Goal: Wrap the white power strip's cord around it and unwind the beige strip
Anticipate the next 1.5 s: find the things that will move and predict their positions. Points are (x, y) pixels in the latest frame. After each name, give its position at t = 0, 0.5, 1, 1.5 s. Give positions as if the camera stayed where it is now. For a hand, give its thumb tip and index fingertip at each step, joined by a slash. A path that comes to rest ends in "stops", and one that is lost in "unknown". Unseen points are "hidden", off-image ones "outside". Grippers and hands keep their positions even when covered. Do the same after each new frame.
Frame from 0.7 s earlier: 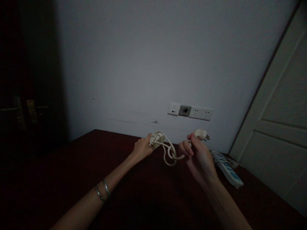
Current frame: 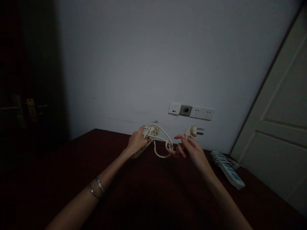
beige power strip with cord: (146, 141) (154, 147) (168, 165) (158, 182)
left hand: (148, 139)/(145, 126) (154, 150)/(157, 136) (167, 171)/(178, 153) (158, 182)/(177, 162)
right hand: (181, 135)/(177, 139) (194, 134)/(191, 138) (206, 133)/(205, 135) (191, 131)/(191, 139)

